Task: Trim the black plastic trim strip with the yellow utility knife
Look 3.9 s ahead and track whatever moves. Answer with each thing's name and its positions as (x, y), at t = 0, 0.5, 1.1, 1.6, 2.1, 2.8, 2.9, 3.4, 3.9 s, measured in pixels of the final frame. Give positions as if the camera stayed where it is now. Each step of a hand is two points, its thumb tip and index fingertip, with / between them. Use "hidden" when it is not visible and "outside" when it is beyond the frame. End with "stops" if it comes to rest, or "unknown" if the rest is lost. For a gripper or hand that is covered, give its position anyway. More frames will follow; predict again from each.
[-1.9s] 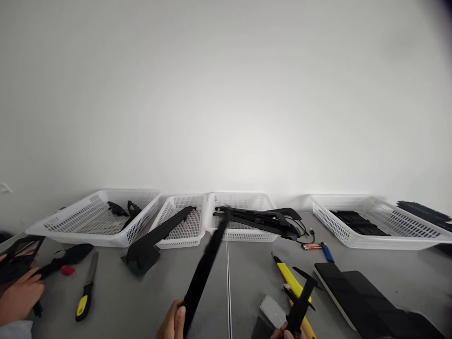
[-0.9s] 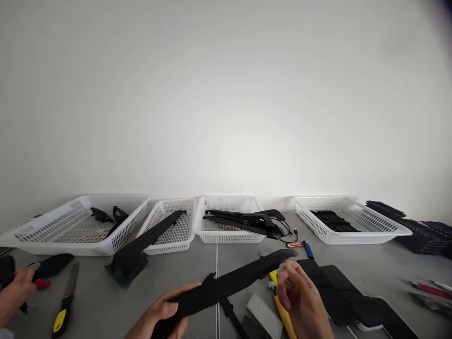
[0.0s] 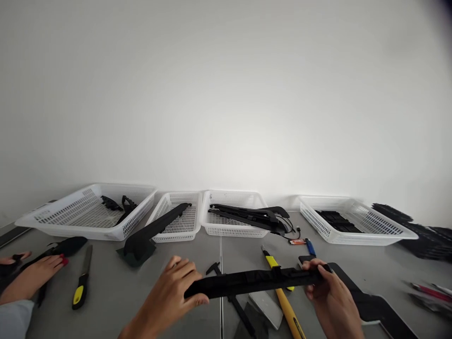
long black plastic trim strip: (254, 281) (206, 243) (203, 245) (213, 256) (237, 251) stops
black caliper: (237, 305) (237, 305) (226, 290) (248, 270) (258, 274) (264, 272) (265, 271) (259, 273) (258, 273)
left hand: (209, 294)/(204, 283) (203, 290)/(201, 295) (212, 282)/(208, 281) (219, 285)/(215, 277) (243, 282)/(225, 260) (242, 280)/(225, 258) (242, 279)/(225, 258) (244, 285)/(228, 265) (248, 287)/(235, 271)
right hand: (316, 263)/(312, 264) (232, 295)/(231, 280) (235, 295)/(234, 293) (246, 262)/(247, 263) (263, 275)/(252, 271) (269, 278)/(265, 272) (270, 277)/(266, 271) (260, 278)/(262, 272) (260, 279)/(261, 273)

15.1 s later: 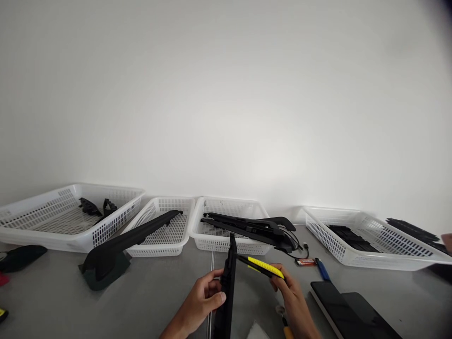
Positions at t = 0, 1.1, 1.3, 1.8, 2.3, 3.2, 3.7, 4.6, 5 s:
long black plastic trim strip: (225, 303) (222, 298) (222, 300) (222, 302) (221, 302) (226, 314) (229, 315) (224, 295) (222, 293)
yellow utility knife: (263, 267) (260, 274) (260, 274) (255, 276) (256, 274) (268, 277) (269, 283) (265, 265) (260, 271)
left hand: (227, 294)/(229, 273) (222, 281)/(226, 268) (222, 280)/(226, 268) (223, 283)/(226, 270) (224, 288)/(228, 268) (232, 307)/(239, 288) (235, 312)/(244, 294) (226, 292)/(230, 271) (224, 289)/(228, 265)
right hand: (271, 273)/(271, 279) (271, 277)/(269, 280) (269, 276)/(266, 277) (265, 279)/(263, 279) (266, 277)/(263, 273) (278, 274)/(277, 278) (279, 276)/(277, 279) (267, 274)/(266, 267) (265, 277)/(263, 270)

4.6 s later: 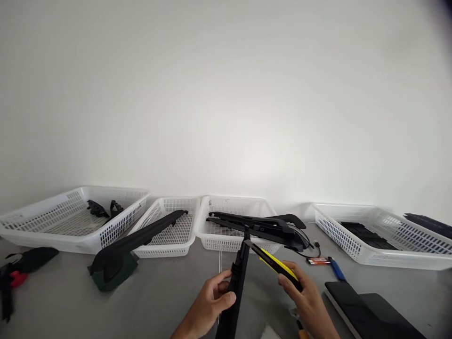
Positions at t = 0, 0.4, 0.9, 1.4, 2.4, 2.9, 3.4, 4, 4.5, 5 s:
long black plastic trim strip: (234, 297) (232, 295) (230, 289) (231, 289) (229, 286) (227, 284) (227, 279) (232, 279) (232, 275) (233, 267)
yellow utility knife: (275, 265) (270, 271) (270, 270) (271, 271) (266, 276) (266, 279) (267, 273) (269, 277) (271, 270) (268, 269)
left hand: (235, 293)/(239, 271) (233, 291)/(236, 265) (230, 283)/(231, 260) (236, 289)/(239, 271) (233, 281)/(233, 265) (230, 278)/(230, 262) (233, 281)/(235, 269) (231, 275)/(238, 278) (232, 278)/(236, 270) (234, 280)/(235, 276)
right hand: (278, 274)/(276, 267) (276, 278)/(272, 269) (275, 278)/(270, 272) (276, 279)/(272, 271) (273, 282)/(267, 277) (272, 284)/(266, 277) (273, 278)/(268, 272) (275, 279)/(270, 275) (276, 275)/(272, 271) (273, 275)/(268, 270)

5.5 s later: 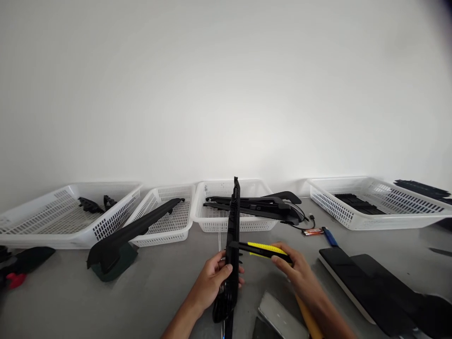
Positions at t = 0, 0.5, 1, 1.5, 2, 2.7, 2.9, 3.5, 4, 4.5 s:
long black plastic trim strip: (232, 247) (232, 248) (232, 245) (232, 243) (232, 238) (228, 229) (226, 228) (225, 225) (220, 225) (229, 229)
yellow utility knife: (266, 251) (264, 260) (262, 255) (260, 254) (266, 250) (265, 256) (264, 252) (263, 255) (265, 262) (260, 267)
left hand: (235, 263)/(235, 254) (237, 268)/(233, 251) (239, 272)/(239, 257) (237, 271)/(239, 256) (237, 276)/(239, 252) (228, 263)/(230, 244) (225, 260)/(225, 244) (229, 261)/(224, 239) (237, 272)/(235, 248) (242, 281)/(241, 265)
right hand: (272, 254)/(267, 250) (271, 259)/(265, 258) (268, 257)/(263, 253) (267, 257)/(262, 254) (274, 253)/(270, 251) (271, 258)/(266, 256) (271, 256)/(267, 255) (268, 258)/(264, 253) (269, 261)/(265, 259) (266, 267)/(263, 267)

